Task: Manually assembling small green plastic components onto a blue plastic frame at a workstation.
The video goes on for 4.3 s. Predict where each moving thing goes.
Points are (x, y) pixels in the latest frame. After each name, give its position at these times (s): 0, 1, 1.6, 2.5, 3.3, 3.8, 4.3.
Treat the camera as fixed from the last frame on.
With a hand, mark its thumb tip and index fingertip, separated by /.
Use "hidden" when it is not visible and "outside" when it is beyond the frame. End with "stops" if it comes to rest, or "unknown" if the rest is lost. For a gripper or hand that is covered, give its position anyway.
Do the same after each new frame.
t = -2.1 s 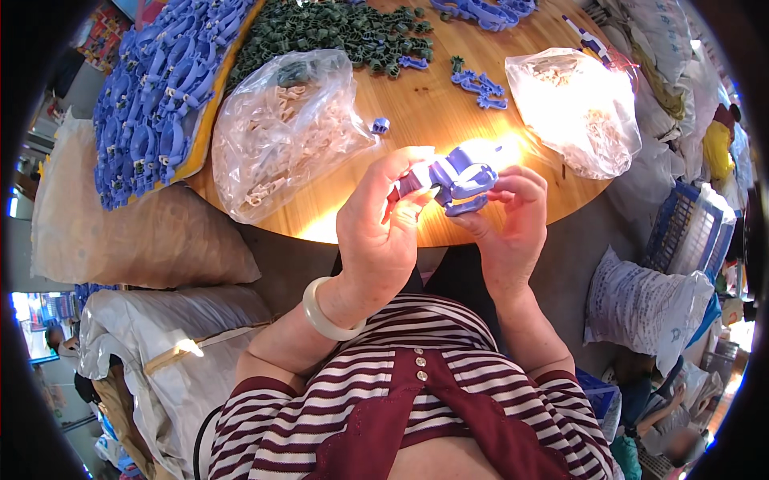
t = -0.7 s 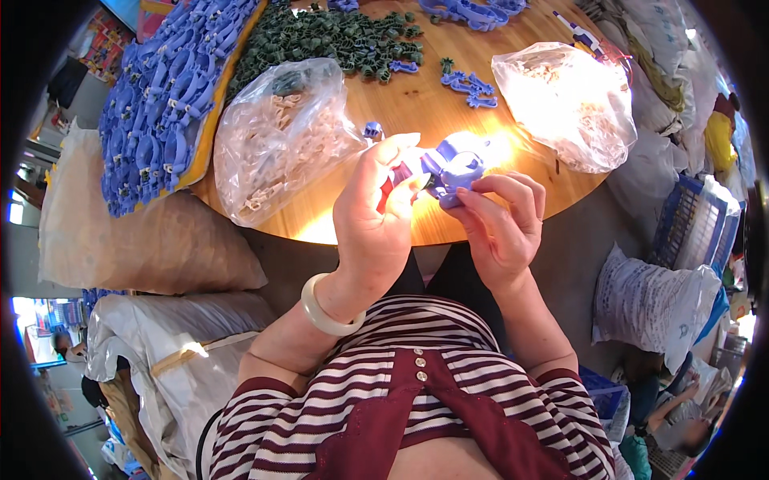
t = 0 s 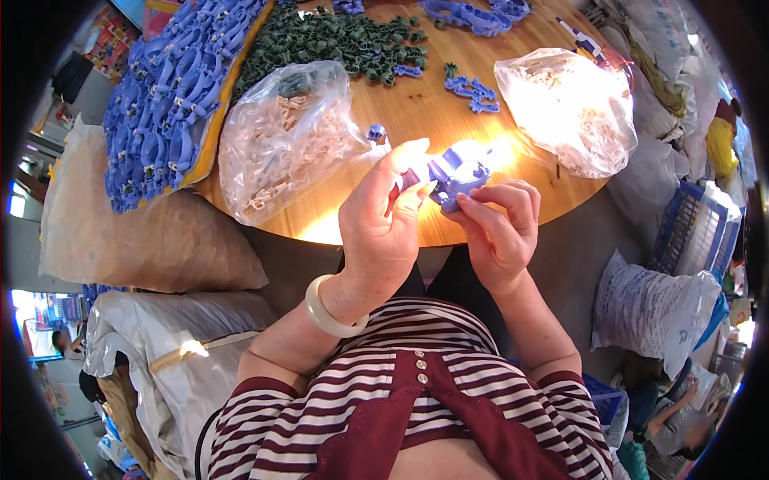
blue bunny-shaped plastic frame: (449, 175) (444, 177) (426, 183) (105, 63) hidden hidden hidden
left hand: (413, 184)/(418, 145) (398, 198)/(413, 155) (387, 213)/(392, 157) (106, 70)/(92, 72) (137, 41)/(132, 36) (371, 76)/(380, 60) (450, 56)/(460, 39)
right hand: (453, 212)/(461, 201) (478, 195)/(493, 183) (490, 198)/(500, 175) (471, 169)/(469, 161) (470, 171)/(471, 167) (461, 176)/(462, 171) (456, 179)/(459, 172)

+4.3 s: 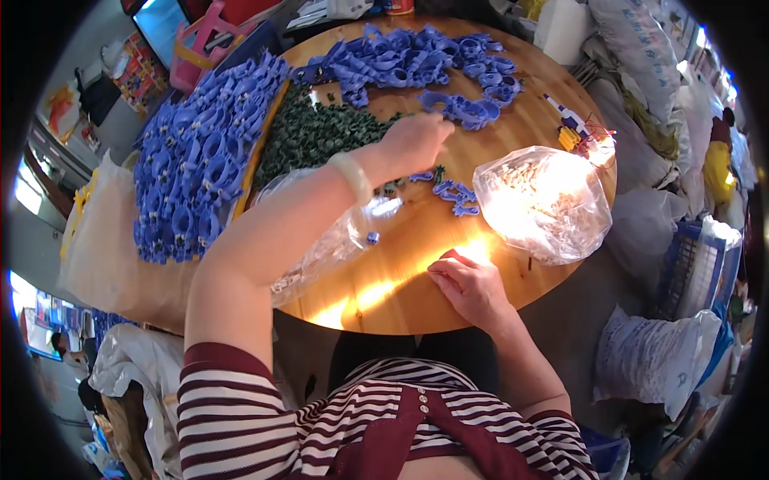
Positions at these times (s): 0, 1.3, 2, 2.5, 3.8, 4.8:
blue bunny-shaped plastic frame: (437, 103) (381, 272) (345, 274) (375, 258) (393, 262) (395, 262)
small round blue plastic piece: (373, 238) (373, 238) (383, 247) (400, 272) (406, 285) (383, 298)
left hand: (439, 155)/(447, 137) (376, 314)/(359, 251) (296, 283)/(332, 258) (332, 275)/(360, 241) (343, 271)/(376, 242) (342, 261)/(371, 233)
right hand: (436, 276)/(438, 270) (396, 282)/(395, 272) (390, 256)/(384, 242) (410, 277)/(408, 264) (416, 286)/(411, 278) (398, 296)/(393, 289)

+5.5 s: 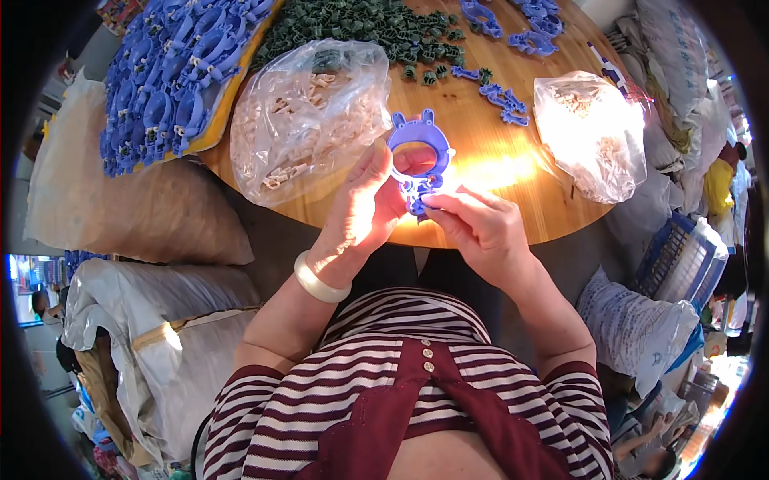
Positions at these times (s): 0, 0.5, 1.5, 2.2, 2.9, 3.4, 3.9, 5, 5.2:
blue bunny-shaped plastic frame: (418, 163) (417, 173) (402, 165) (406, 164) (403, 163) (402, 164) (399, 163) (396, 158) (397, 157)
small beige plastic connector: hidden hidden (435, 96) (412, 193) (402, 187) (400, 190) (403, 192) (396, 187) hidden
left hand: (378, 140)/(417, 126) (373, 149)/(425, 148) (356, 145)/(413, 143) (363, 151)/(406, 141) (380, 177)/(400, 125) (393, 191)/(398, 125) (396, 195)/(393, 127) (386, 189)/(387, 124) (376, 178)/(385, 125)
right hand: (440, 209)/(435, 197) (441, 104)/(436, 98) (449, 106)/(441, 95) (430, 205)/(427, 195) (420, 200)/(417, 176) (413, 198)/(413, 167) (412, 195)/(417, 155) (410, 192)/(411, 174) (420, 191)/(423, 176)

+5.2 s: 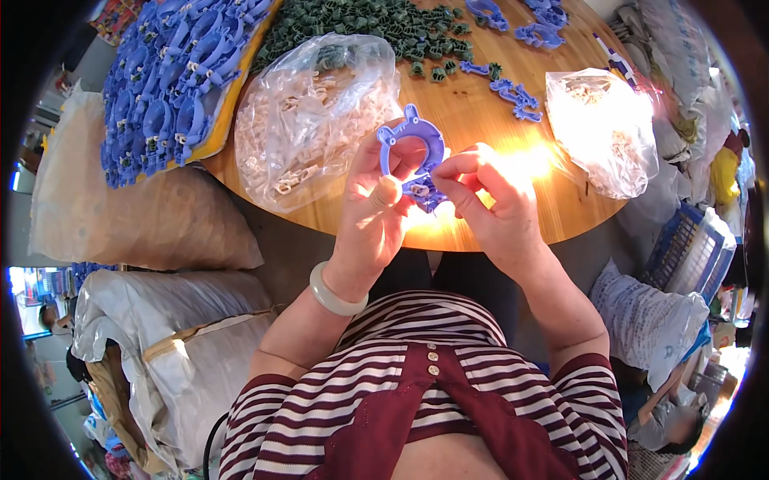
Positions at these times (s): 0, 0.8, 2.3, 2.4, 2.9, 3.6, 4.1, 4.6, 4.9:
blue bunny-shaped plastic frame: (412, 158) (422, 167) (413, 175) (420, 172) (423, 174) (430, 176) (431, 182) stops
small beige plastic connector: hidden hidden hidden (583, 87) (476, 185) (455, 184) (450, 188) (453, 186) (464, 188)
left hand: (392, 182)/(397, 125) (366, 147)/(436, 146) (362, 149)/(433, 152) (360, 150)/(430, 153) (368, 155)/(424, 141) (421, 209)/(421, 127) (433, 236)/(422, 134) (443, 250)/(422, 138) (443, 247)/(419, 137)
right hand: (436, 192)/(439, 177) (600, 113)/(602, 106) (592, 103)/(585, 93) (587, 117)/(578, 98) (492, 190)/(481, 179) (466, 195)/(465, 173) (458, 198)/(464, 186) (457, 197)/(466, 187) (469, 194)/(474, 193)

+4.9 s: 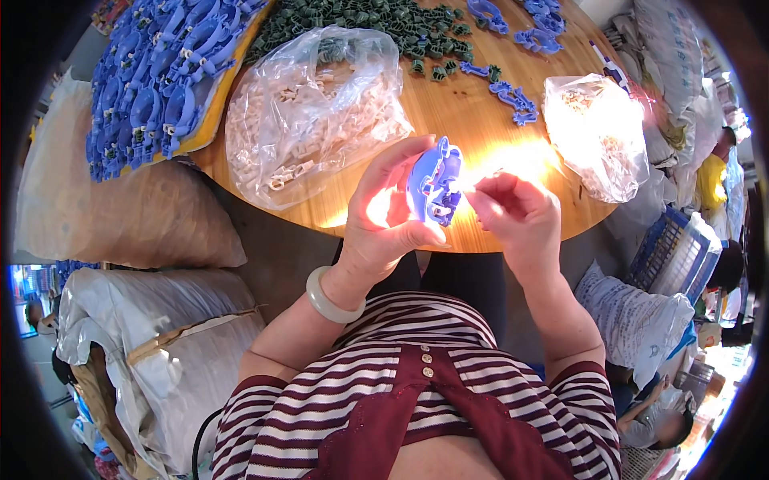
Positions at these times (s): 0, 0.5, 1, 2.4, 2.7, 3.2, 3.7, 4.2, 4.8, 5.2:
blue bunny-shaped plastic frame: (435, 182) (437, 186) (435, 179) (477, 199) (474, 192) (455, 178) (457, 177) (452, 178) stops
small beige plastic connector: (464, 188) (453, 190) (444, 193) hidden hidden hidden hidden hidden hidden hidden
small blue plastic arm piece: (524, 116) (524, 116) (524, 116) (524, 116) (524, 116) (515, 119) (529, 161) (477, 179) (466, 175) (460, 171)
left hand: (447, 249)/(422, 135) (447, 255)/(425, 140) (436, 225)/(423, 131) (445, 177)/(455, 152) (443, 175)/(455, 149) (424, 165)/(432, 138) (423, 163)/(431, 136) (422, 171)/(432, 139) (434, 180)/(439, 144) (432, 182)/(437, 145)
right hand: (469, 195)/(474, 195) (463, 200)/(468, 194) (451, 201)/(466, 179) (498, 164)/(511, 189) (503, 154)/(511, 171) (519, 124)/(519, 115) (532, 152)/(533, 143) (488, 190)/(490, 174) (483, 185)/(481, 172) (478, 180)/(477, 165)

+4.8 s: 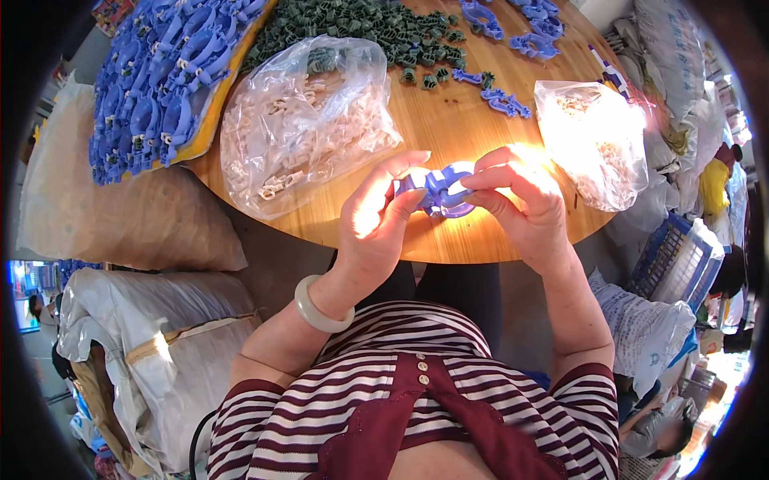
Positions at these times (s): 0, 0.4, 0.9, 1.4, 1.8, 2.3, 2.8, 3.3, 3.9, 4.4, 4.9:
blue bunny-shaped plastic frame: (437, 193) (435, 191) (435, 191) (434, 191) (438, 181) (436, 178) (440, 179) (446, 180) (442, 174) (454, 184) (462, 181)
small blue plastic arm piece: hidden hidden hidden hidden (496, 115) (515, 158) (447, 216) (450, 216) (447, 202) (455, 217) hidden
left hand: (420, 191)/(426, 154) (418, 193)/(424, 156) (421, 188)/(424, 152) (417, 187)/(422, 152) (412, 178)/(416, 148) (403, 173)/(410, 147) (409, 180)/(418, 148) (412, 192)/(427, 153) (416, 183)/(422, 141) (411, 165)/(431, 142) (434, 202)/(443, 152)
right hand: (471, 196)/(467, 183) (467, 191)/(464, 175) (461, 208)/(455, 183) (464, 193)/(459, 166) (502, 122)/(504, 112) (515, 174)/(513, 161) (458, 225)/(455, 209) (458, 224)/(459, 210) (454, 213)/(458, 200) (488, 190)/(481, 163) (497, 216)/(499, 198)

